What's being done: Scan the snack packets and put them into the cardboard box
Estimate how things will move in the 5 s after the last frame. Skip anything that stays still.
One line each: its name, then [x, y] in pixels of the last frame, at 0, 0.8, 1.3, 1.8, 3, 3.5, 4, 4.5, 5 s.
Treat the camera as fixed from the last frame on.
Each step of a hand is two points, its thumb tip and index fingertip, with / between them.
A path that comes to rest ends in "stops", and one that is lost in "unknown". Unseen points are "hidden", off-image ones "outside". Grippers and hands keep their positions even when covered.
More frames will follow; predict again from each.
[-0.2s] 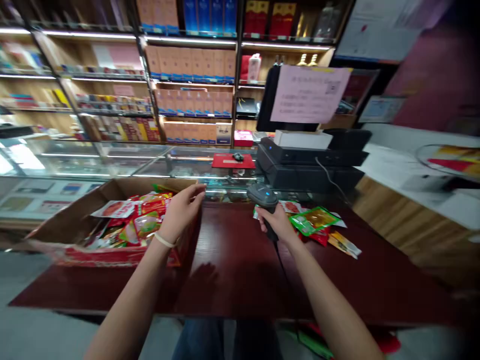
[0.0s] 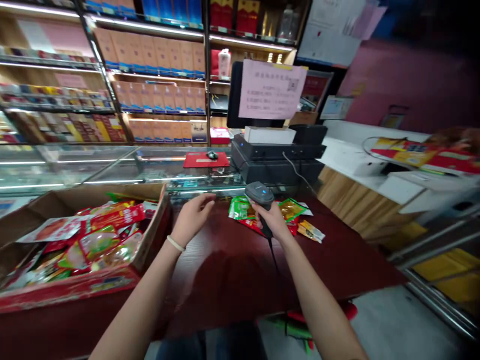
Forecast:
handheld barcode scanner: [260, 197] [333, 204] [321, 200] [249, 202] [249, 209] [233, 207] [261, 209] [345, 235] [381, 249]
green-edged snack packet: [290, 209] [293, 209] [259, 206] [211, 207] [208, 193] [105, 220] [141, 230] stops
left hand: [213, 202]/[216, 197] [287, 226]/[288, 210] [255, 218]/[255, 213] [212, 215]/[210, 212] [200, 205]/[198, 199] [86, 214]/[89, 207] [164, 211]/[169, 202] [293, 225]/[296, 221] [319, 244]/[322, 238]
right hand: [252, 204]/[258, 211] [323, 205]/[325, 213] [309, 202]/[310, 211] [243, 209]/[247, 212] [239, 217]/[244, 226] [225, 217]/[231, 226] [252, 219]/[258, 226] [334, 240]/[341, 250] [365, 251]/[373, 266]

